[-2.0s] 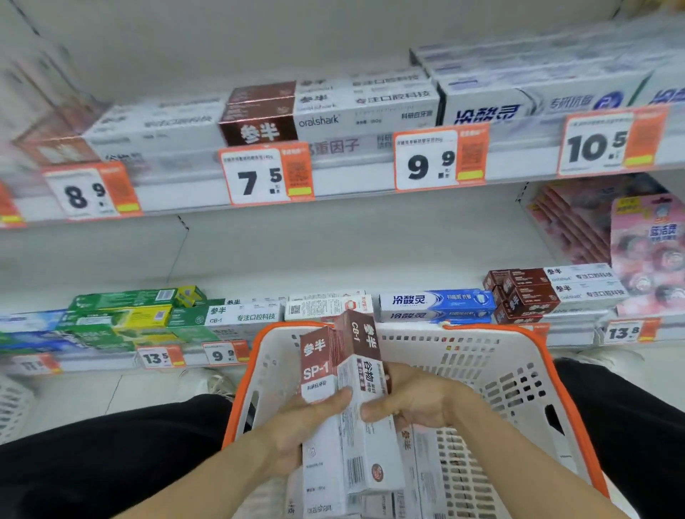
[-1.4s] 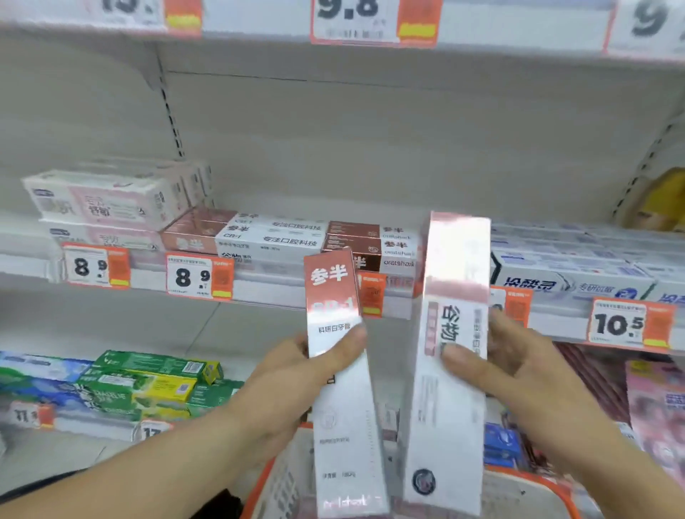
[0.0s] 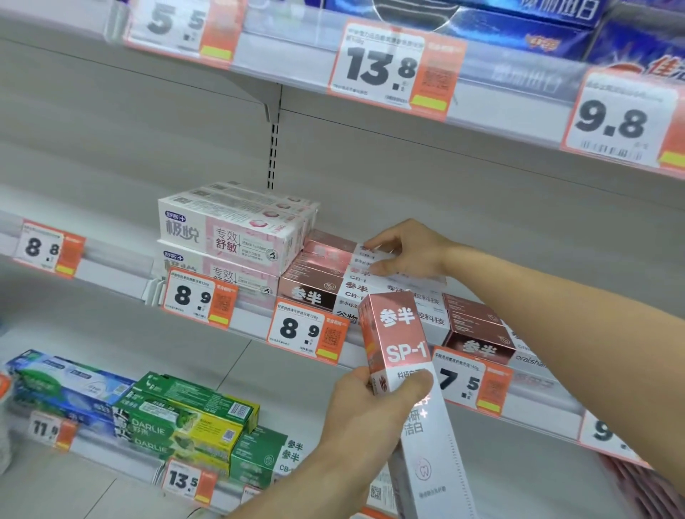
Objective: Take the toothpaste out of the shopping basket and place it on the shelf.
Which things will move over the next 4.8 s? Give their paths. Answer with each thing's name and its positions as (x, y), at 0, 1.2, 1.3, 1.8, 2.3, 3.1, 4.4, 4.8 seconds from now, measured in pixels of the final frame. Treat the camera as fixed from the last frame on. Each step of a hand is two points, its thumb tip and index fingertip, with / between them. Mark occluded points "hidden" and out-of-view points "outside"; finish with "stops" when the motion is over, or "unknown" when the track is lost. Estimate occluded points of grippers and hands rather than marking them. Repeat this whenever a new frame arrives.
red and white SP-1 toothpaste box: (417, 412) (478, 411) (480, 403) (505, 395) (533, 255) (515, 295) stops
left hand: (426, 368)/(417, 378) (506, 372)/(467, 360) (516, 383)/(459, 351) (537, 367)/(487, 334) (486, 339)/(451, 297) (476, 351)/(427, 278) (472, 352)/(424, 279) (464, 352)/(423, 278)
right hand: (369, 269)/(363, 245) (495, 449)/(497, 419) (502, 472)/(506, 419) (509, 434)/(486, 398) (564, 287)/(564, 244) (538, 309)/(524, 278) stops

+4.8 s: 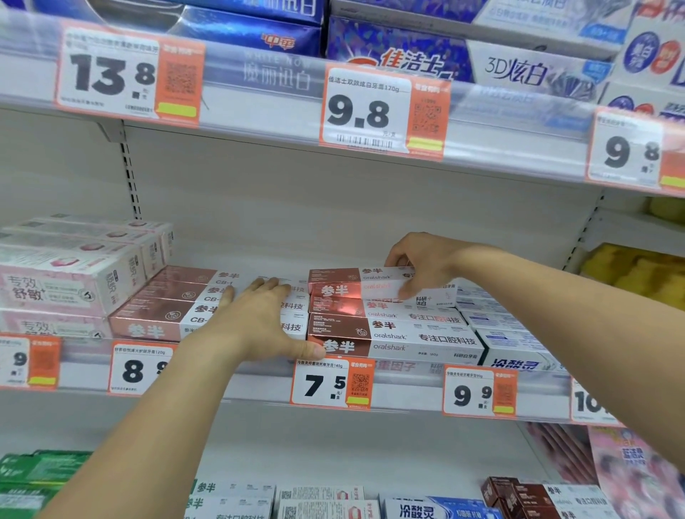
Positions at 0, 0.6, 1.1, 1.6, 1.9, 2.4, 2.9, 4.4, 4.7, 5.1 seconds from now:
left hand: (325, 353)/(293, 284) (326, 352)/(291, 283) (326, 349)/(294, 282) (395, 417)/(393, 423) outside outside outside outside outside (400, 502)/(382, 513)
right hand: (397, 295)/(387, 265) (390, 301)/(385, 277) (365, 310)/(357, 287) outside outside outside outside outside outside outside

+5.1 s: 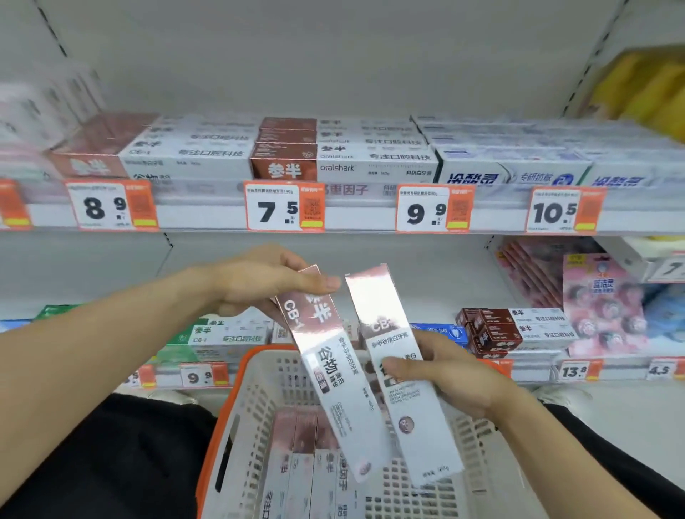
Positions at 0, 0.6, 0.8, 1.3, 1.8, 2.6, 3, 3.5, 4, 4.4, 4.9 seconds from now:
pink and white CB-1 toothpaste box: (404, 375) (284, 327) (208, 261) (83, 175) (49, 160) outside (159, 57) (125, 85) (93, 76) stops
pink and white CB-1 toothpaste box: (335, 375) (283, 342) (264, 304) (226, 276) (246, 267) (209, 211) (182, 202) (176, 210) (184, 204) (179, 159) (215, 69)
left hand: (339, 288)/(327, 301) (283, 239)/(288, 233) (240, 197)/(248, 214) (138, 162)/(178, 186) (188, 154)/(213, 164) (119, 120)/(146, 133) (104, 126)/(138, 141) (121, 128)/(141, 144) (126, 125)/(147, 142) (62, 86)/(102, 124) (150, 151)/(123, 127)
right hand: (382, 364)/(371, 350) (333, 346)/(319, 305) (313, 305)/(295, 260) (259, 230)/(264, 212) (178, 133)/(197, 206) (178, 30)/(167, 0) (204, 85)/(198, 57) (192, 109)/(182, 105) (173, 90)/(162, 80) (222, 164)/(202, 152) (214, 73)/(208, 36)

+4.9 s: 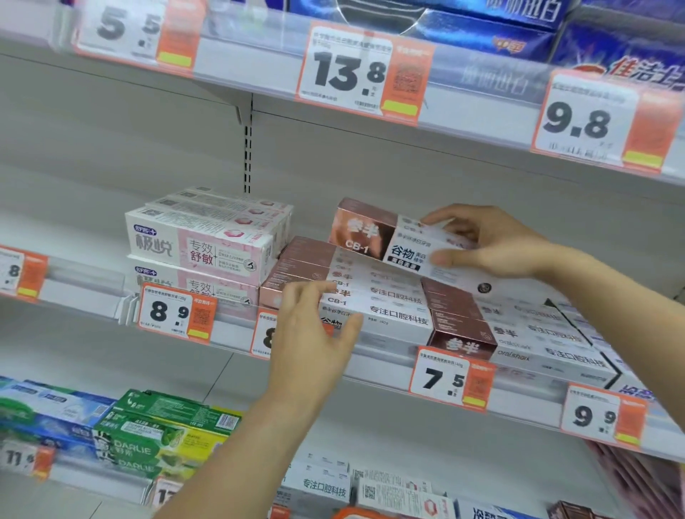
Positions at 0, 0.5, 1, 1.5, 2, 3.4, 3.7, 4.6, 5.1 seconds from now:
pink and white CB-1 toothpaste box: (415, 247) (370, 234) (363, 235) (361, 233) (360, 240) hidden hidden hidden hidden
left hand: (360, 311)/(338, 283) (359, 321)/(347, 296) (361, 325)/(347, 290) (359, 325)/(346, 290) (359, 322)/(348, 289) outside outside outside outside
right hand: (431, 260)/(423, 227) (377, 239)/(375, 215) (375, 239)/(368, 217) (373, 240)/(366, 219) (379, 265)/(367, 239) outside outside outside outside

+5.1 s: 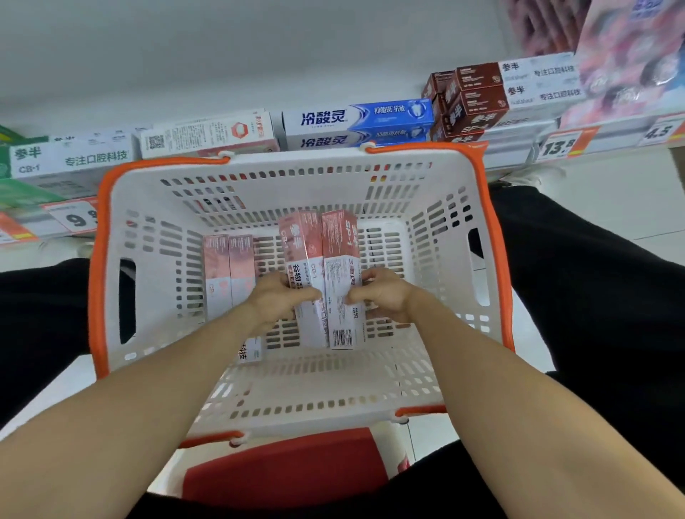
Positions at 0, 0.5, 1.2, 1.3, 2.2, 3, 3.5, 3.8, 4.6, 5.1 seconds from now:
red and white SP-1 toothpaste box: (344, 279) (316, 270) (116, 71) hidden hidden hidden hidden hidden hidden hidden
pink and white CB-1 toothpaste box: (306, 279) (269, 274) hidden hidden hidden hidden hidden hidden hidden hidden
left hand: (324, 297)/(315, 290) (301, 293)/(302, 262) outside unknown
right hand: (344, 306)/(348, 288) (298, 294)/(281, 267) (54, 99)/(91, 52) unknown

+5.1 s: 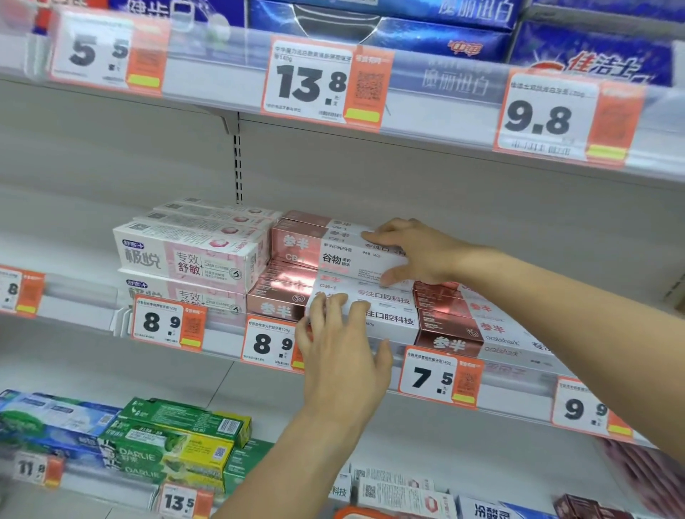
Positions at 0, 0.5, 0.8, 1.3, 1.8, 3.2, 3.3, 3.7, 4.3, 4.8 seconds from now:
left hand: (386, 330)/(368, 295) (383, 338)/(367, 299) (384, 337)/(368, 299) (384, 340)/(369, 304) (393, 336)/(370, 299) outside outside outside outside outside
right hand: (377, 280)/(363, 231) (380, 274)/(364, 232) (381, 274)/(364, 232) (376, 274)/(363, 230) (471, 287)/(457, 246) outside outside outside outside outside

